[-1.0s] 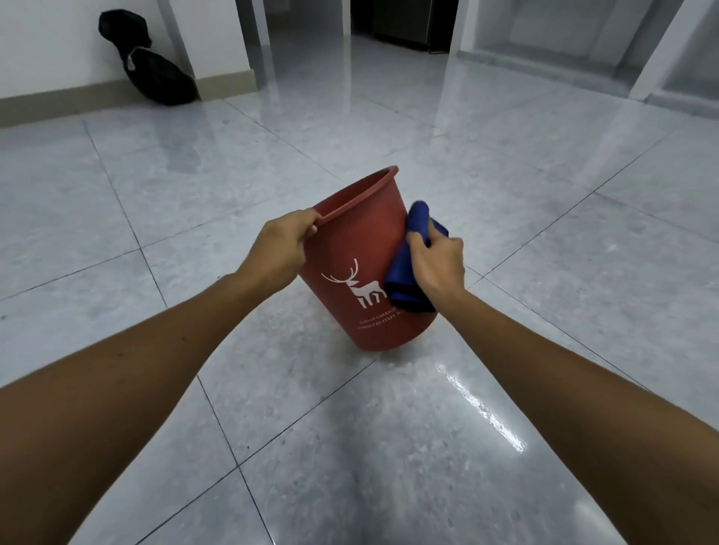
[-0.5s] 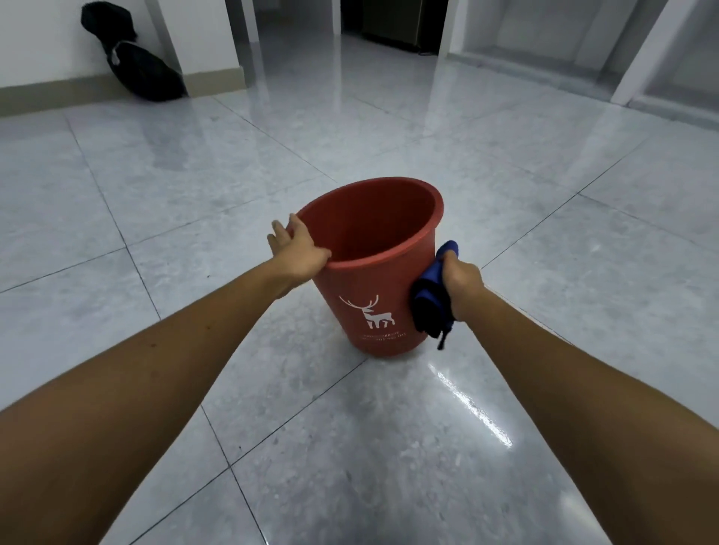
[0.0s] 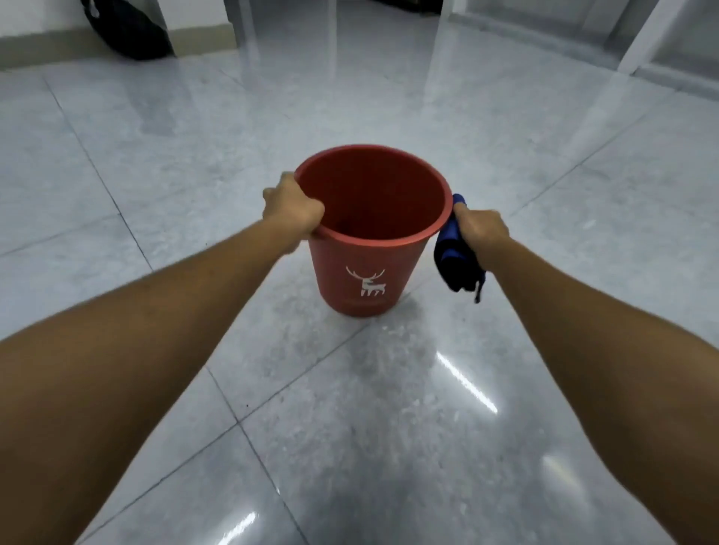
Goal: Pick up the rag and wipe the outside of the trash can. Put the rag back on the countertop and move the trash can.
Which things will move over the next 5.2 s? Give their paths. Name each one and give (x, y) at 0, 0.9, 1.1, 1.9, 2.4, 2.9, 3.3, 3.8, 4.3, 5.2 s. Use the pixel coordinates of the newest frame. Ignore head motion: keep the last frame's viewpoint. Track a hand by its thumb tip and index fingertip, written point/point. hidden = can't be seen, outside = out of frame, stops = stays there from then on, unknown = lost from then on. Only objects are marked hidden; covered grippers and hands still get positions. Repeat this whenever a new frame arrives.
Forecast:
red plastic trash can: (370, 229) (383, 218) (383, 218) (383, 218) (383, 218) (383, 218) (383, 218) (383, 218) (383, 218) (395, 225)
folded blue rag: (457, 252) (546, 173) outside hidden hidden hidden hidden hidden hidden hidden
left hand: (311, 211)/(300, 180) (441, 137)/(429, 104) outside unknown
right hand: (460, 197)/(457, 229) (571, 140)/(579, 149) outside unknown

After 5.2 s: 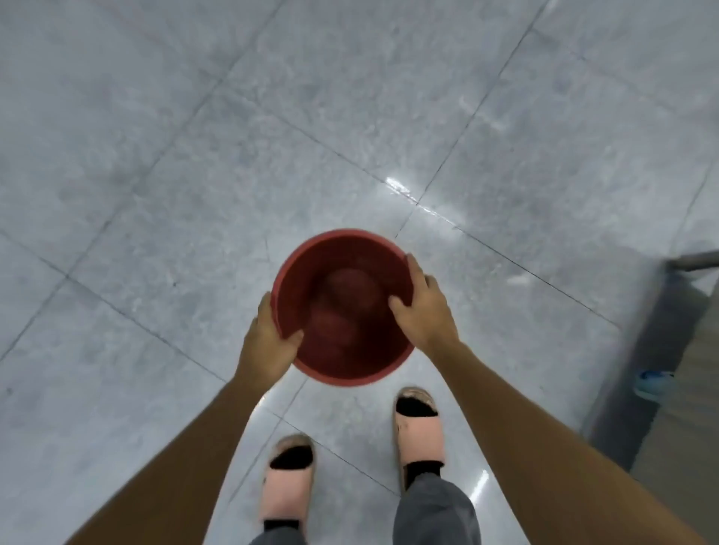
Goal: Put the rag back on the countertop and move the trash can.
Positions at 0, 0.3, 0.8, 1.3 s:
red plastic trash can: (347, 307) (394, 386) outside outside
left hand: (304, 331)/(278, 292) (331, 385)/(330, 330) outside outside
right hand: (390, 295)/(410, 252) (454, 395)/(489, 351) outside outside

